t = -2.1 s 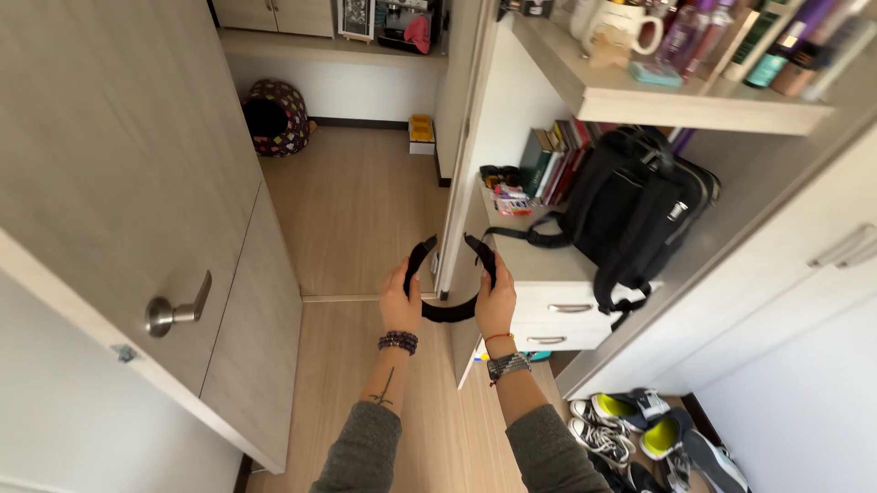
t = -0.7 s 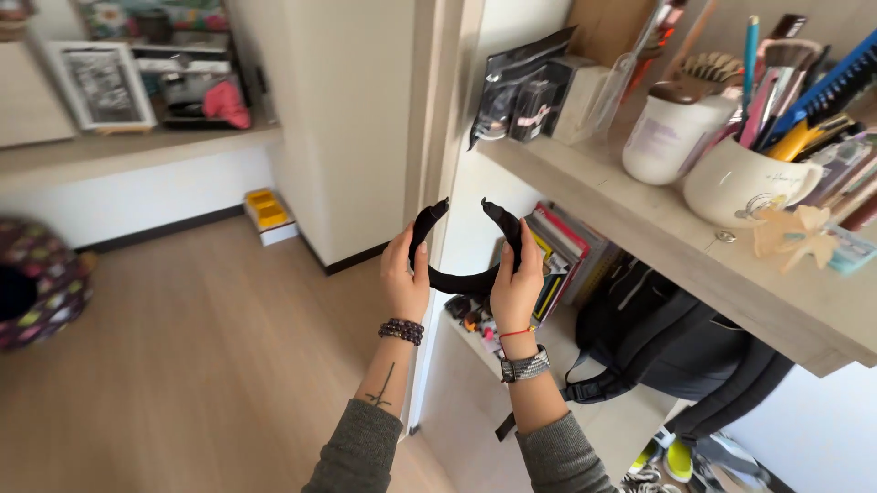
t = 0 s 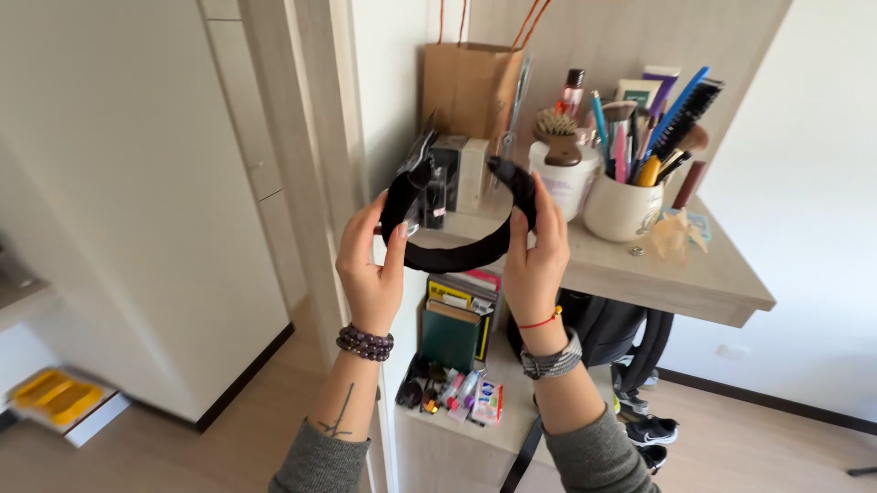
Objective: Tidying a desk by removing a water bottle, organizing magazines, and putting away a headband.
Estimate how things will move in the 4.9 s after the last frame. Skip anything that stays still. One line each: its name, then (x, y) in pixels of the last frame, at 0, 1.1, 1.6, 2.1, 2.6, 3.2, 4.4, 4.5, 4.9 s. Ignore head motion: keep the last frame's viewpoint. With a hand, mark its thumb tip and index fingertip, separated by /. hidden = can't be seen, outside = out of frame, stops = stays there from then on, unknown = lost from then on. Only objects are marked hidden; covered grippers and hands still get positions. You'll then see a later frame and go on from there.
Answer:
black headband: (452, 257) outside outside (476, 27) (477, 48) hidden hidden hidden (445, 37)
left hand: (398, 225)/(383, 195) outside outside (459, 16)/outside (461, 32)/(445, 11) (474, 39)/(455, 13) (510, 24)/outside (520, 23)/outside (570, 5)/outside
right hand: (520, 211)/(537, 176) outside outside outside outside (505, 17)/outside (554, 5)/outside (569, 3)/outside outside

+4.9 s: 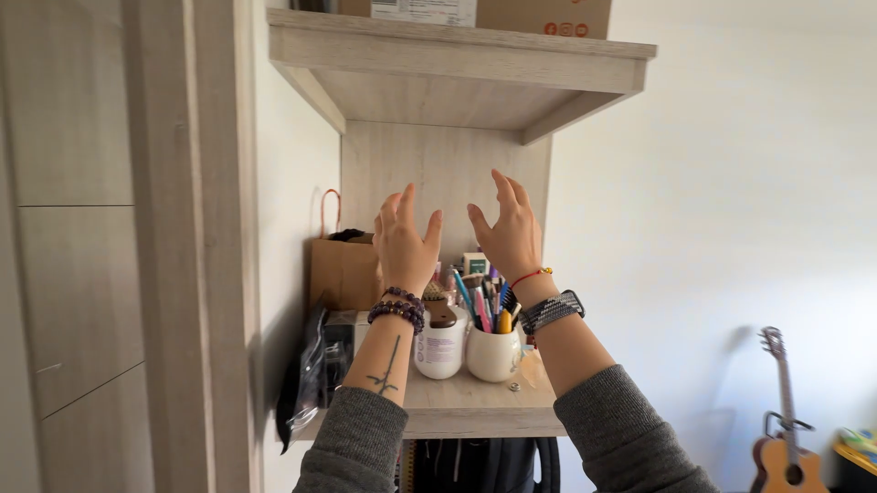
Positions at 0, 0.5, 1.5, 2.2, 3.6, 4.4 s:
left hand: (439, 216)/(412, 189) (503, 215)/(478, 186) (779, 350)/(744, 309) outside outside outside
right hand: (472, 209)/(496, 174) (541, 221)/(573, 187) outside outside outside outside

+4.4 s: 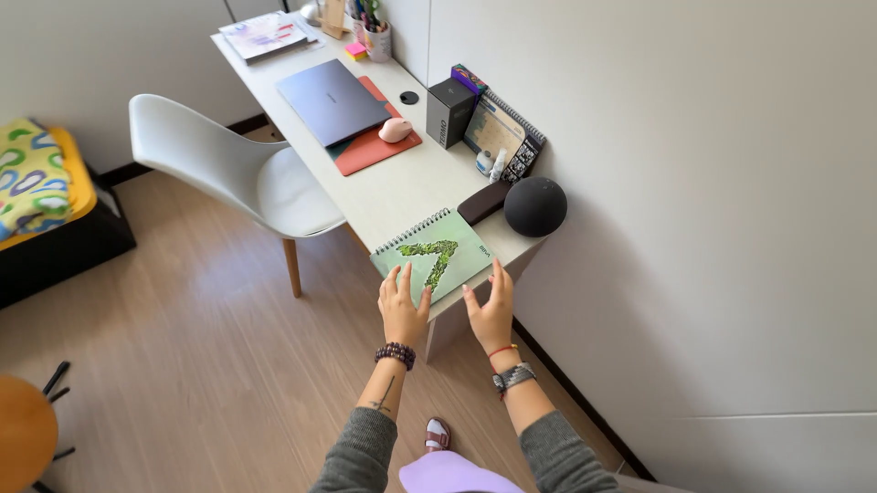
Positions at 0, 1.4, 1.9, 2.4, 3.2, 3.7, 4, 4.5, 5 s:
green spiral notebook: (432, 257) (448, 277) (426, 220) (310, 150) (219, 75) (205, 34) (192, 26) (215, 22) (246, 30)
left hand: (427, 289)/(405, 264) (439, 278)/(430, 245) (417, 225)/(399, 193) (288, 153)/(265, 125) (203, 81)/(184, 54) (189, 39)/(176, 15) (180, 28)/(171, 6) (204, 21)/(200, 1) (241, 28)/(242, 13)
right hand: (465, 288)/(496, 259) (444, 300)/(479, 311) (431, 246)/(464, 237) (348, 171)/(357, 170) (251, 93)/(266, 89) (237, 58)/(255, 55) (221, 53)/(240, 52) (240, 51)/(258, 50) (263, 57)/(281, 58)

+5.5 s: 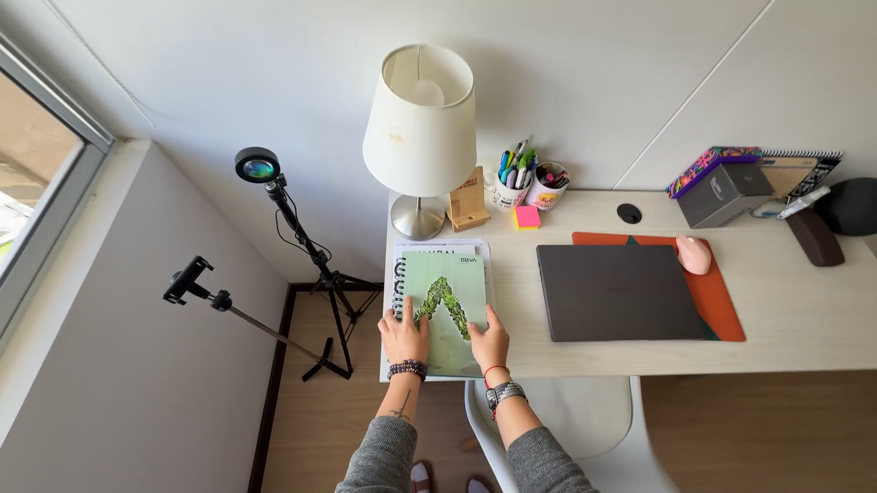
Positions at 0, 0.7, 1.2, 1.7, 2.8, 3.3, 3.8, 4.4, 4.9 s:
wooden phone stand: (467, 200) (467, 200) (467, 200) (467, 200) (485, 200) stops
left hand: (424, 317)/(407, 297) (428, 321)/(402, 296) (431, 324)/(400, 293) (454, 295)/(437, 256) (482, 231)/(461, 203) (499, 248)/(474, 219) (510, 270)/(495, 234) (475, 245)/(469, 214) (494, 248)/(479, 217)
right hand: (469, 324)/(488, 305) (461, 324)/(478, 299) (462, 325)/(485, 296) (474, 302)/(498, 268) (497, 229)/(504, 223) (520, 251)/(541, 236) (566, 299)/(595, 281) (488, 260)/(488, 225) (512, 255)/(534, 226)

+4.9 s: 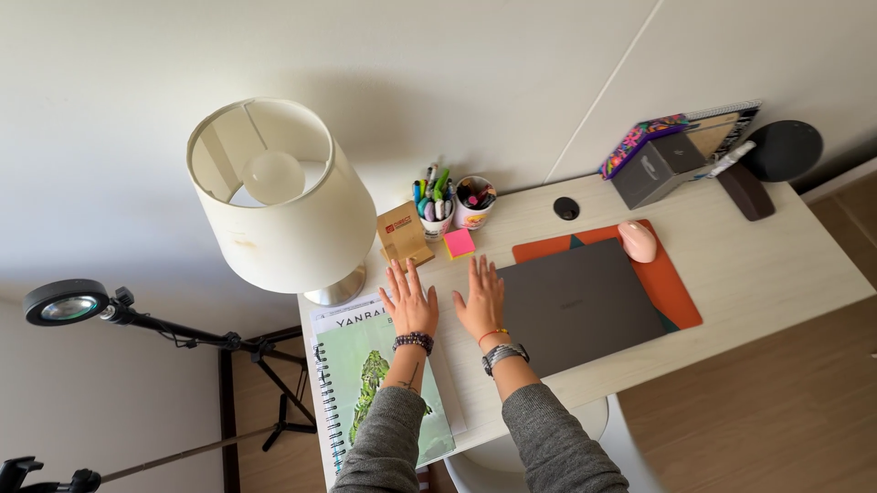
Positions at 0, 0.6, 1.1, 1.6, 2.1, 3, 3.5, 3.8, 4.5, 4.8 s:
white chair: (569, 449) (569, 449) (569, 449) (569, 449) (569, 449) (569, 449) outside outside (574, 466) (567, 447)
left hand: (432, 289)/(406, 259) (500, 316)/(475, 291) (527, 361)/(503, 333) (541, 393)/(521, 361) (576, 489)/(549, 461) outside outside outside outside/(570, 492) (602, 488)/(558, 465)
right hand: (454, 293)/(471, 255) (550, 312)/(581, 283) (589, 348)/(618, 314) (601, 376)/(632, 342) (644, 467)/(675, 426) outside outside outside outside/(615, 480) (605, 486)/(602, 454)

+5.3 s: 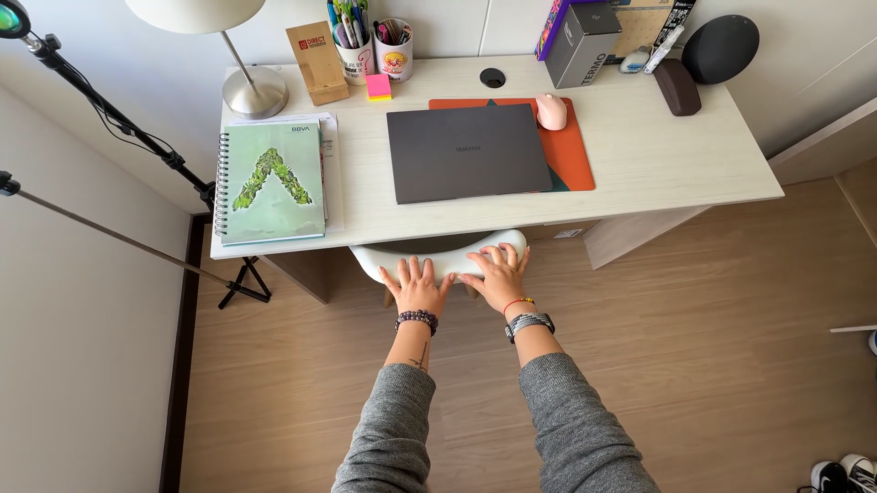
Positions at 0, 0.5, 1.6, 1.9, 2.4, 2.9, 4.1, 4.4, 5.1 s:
pink computer mouse: (551, 111) (551, 111) (551, 111) (551, 111) (551, 111) (543, 119) (612, 126) stops
left hand: (455, 274)/(428, 260) (453, 274)/(426, 261) (495, 177)/(468, 155) (502, 160)/(477, 138) (505, 142)/(482, 123) (516, 139)/(494, 121) (532, 134)/(513, 117) (491, 134)/(469, 120) (421, 164)/(385, 158)
right hand: (459, 278)/(468, 260) (458, 278)/(467, 259) (536, 171)/(567, 150) (542, 147)/(574, 128) (543, 135)/(573, 114) (530, 137)/(560, 115) (576, 133)/(610, 115) (529, 132)/(549, 116) (508, 150)/(537, 151)

